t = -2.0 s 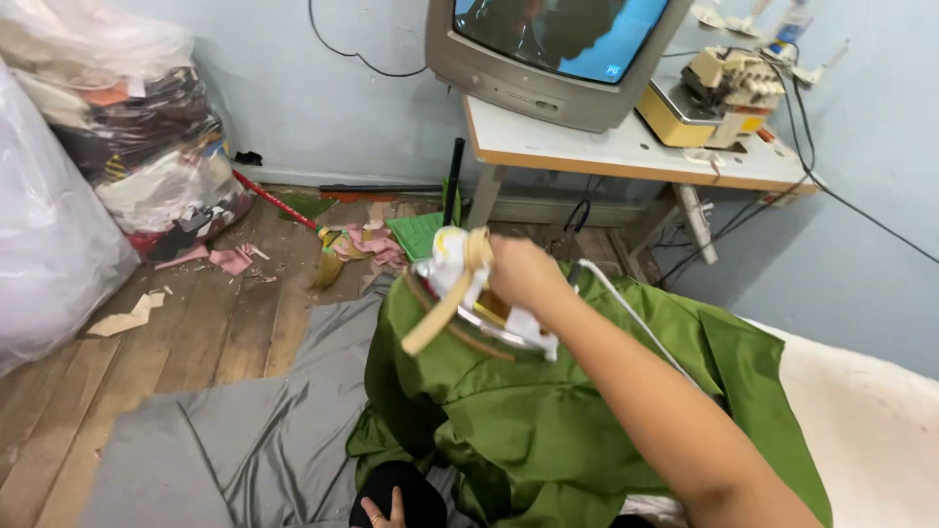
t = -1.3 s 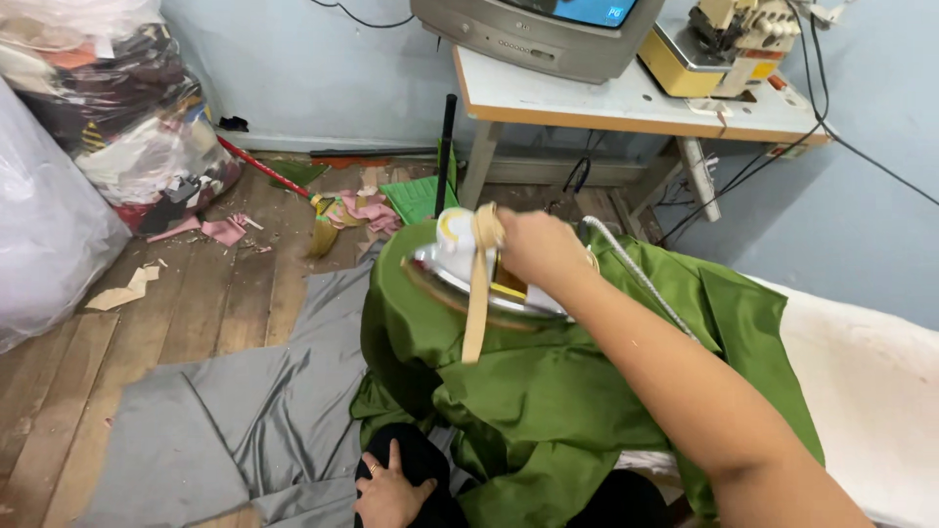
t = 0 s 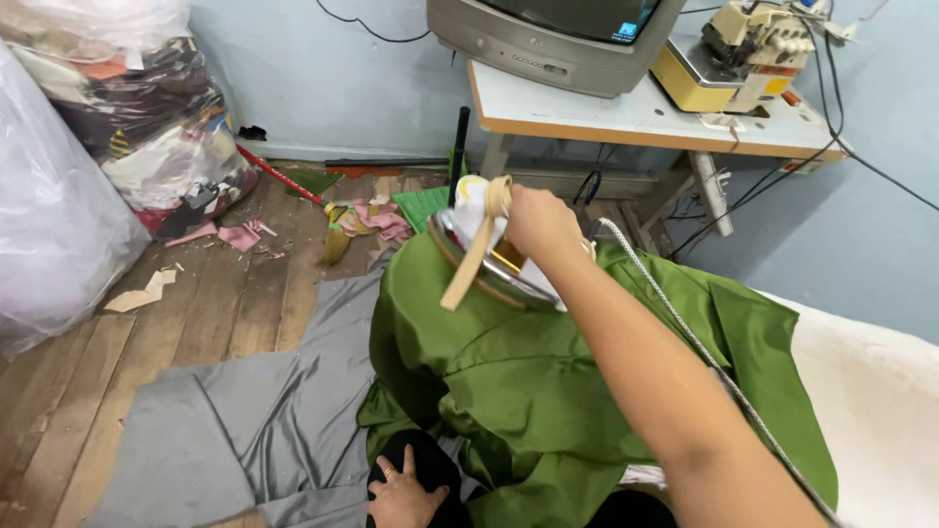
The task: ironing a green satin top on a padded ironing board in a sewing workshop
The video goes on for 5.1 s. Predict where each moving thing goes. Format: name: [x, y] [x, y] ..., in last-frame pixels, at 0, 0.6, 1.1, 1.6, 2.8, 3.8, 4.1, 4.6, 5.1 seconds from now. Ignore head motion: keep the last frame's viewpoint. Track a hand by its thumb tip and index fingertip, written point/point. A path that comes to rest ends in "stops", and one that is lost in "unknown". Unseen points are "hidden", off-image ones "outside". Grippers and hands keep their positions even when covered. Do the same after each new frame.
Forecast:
white and chrome iron with beige strap: [499, 252] [497, 272] [496, 277] [503, 295] [737, 266] [680, 321] [650, 322] [543, 290] [492, 261]
left hand: [448, 488]/[403, 450] [401, 488]/[406, 450] [443, 483]/[399, 452] [437, 487]/[392, 458] [361, 354]/[347, 326] [367, 346]/[373, 309] [420, 483]/[392, 444] [441, 495]/[432, 467] [455, 522]/[449, 489]
right hand: [526, 220]/[517, 215] [527, 233]/[516, 227] [518, 244]/[518, 240] [537, 276]/[519, 267] [777, 225]/[772, 222] [712, 294]/[705, 291] [678, 291]/[656, 270] [569, 265]/[554, 259] [522, 235]/[512, 228]

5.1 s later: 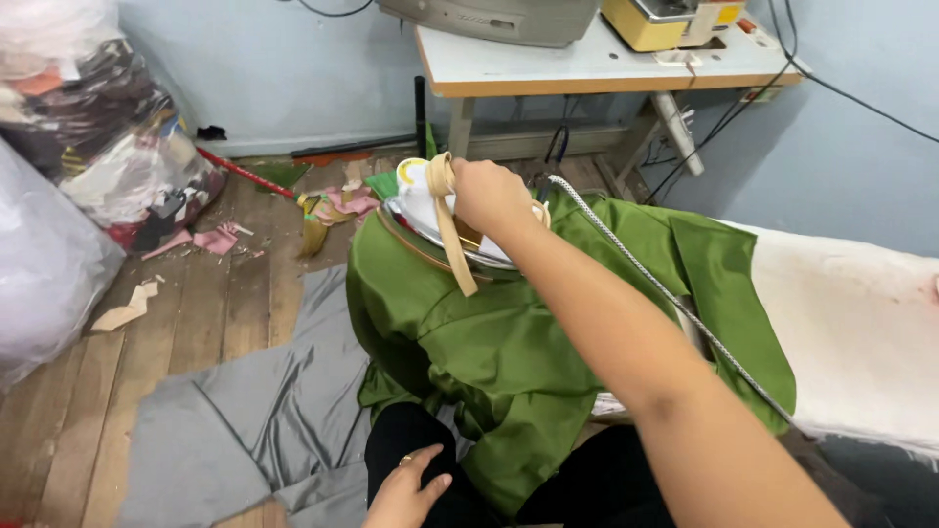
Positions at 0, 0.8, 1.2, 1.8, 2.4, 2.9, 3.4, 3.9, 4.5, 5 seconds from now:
white and chrome iron with beige strap: [449, 223] [454, 250] [465, 218] [463, 222] [473, 254] [498, 243] [483, 237] [473, 265] [457, 264] [458, 235]
left hand: [447, 474]/[440, 446] [480, 345]/[466, 328] [486, 381]/[482, 365] [464, 392]/[465, 366] [406, 450]/[417, 442] [393, 448]/[406, 437] [409, 437]/[422, 427] [409, 444]/[420, 433] [406, 440]/[419, 430] [430, 462]/[414, 434]
right hand: [474, 193]/[465, 187] [463, 213]/[463, 208] [488, 189]/[477, 181] [487, 189]/[473, 183] [497, 231]/[492, 222] [526, 220]/[515, 210] [508, 207]/[499, 198] [498, 235]/[487, 225] [484, 234]/[472, 221] [482, 205]/[465, 203]

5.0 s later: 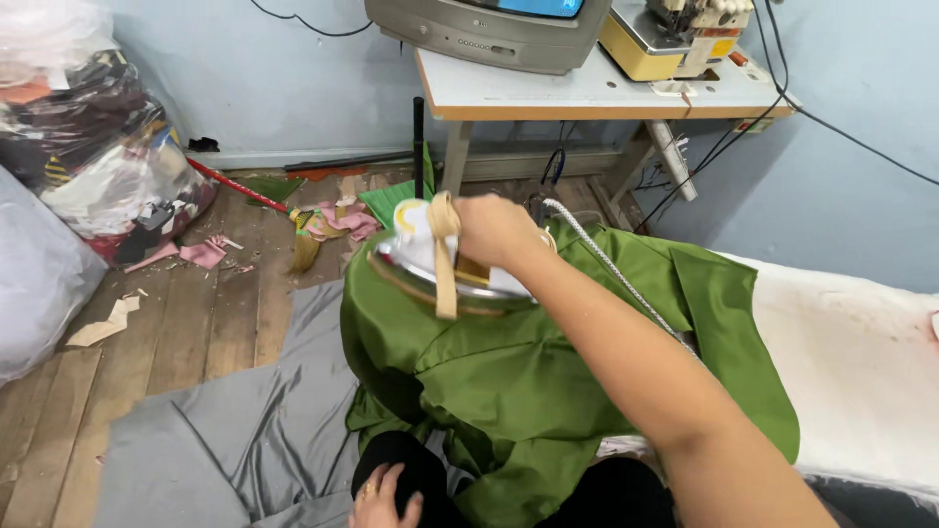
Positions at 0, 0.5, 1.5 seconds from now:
left hand: [418, 493]/[402, 463] [436, 487]/[400, 454] [457, 324]/[428, 291]
right hand: [477, 231]/[459, 229] [471, 221]/[462, 211] [456, 246]/[458, 241]

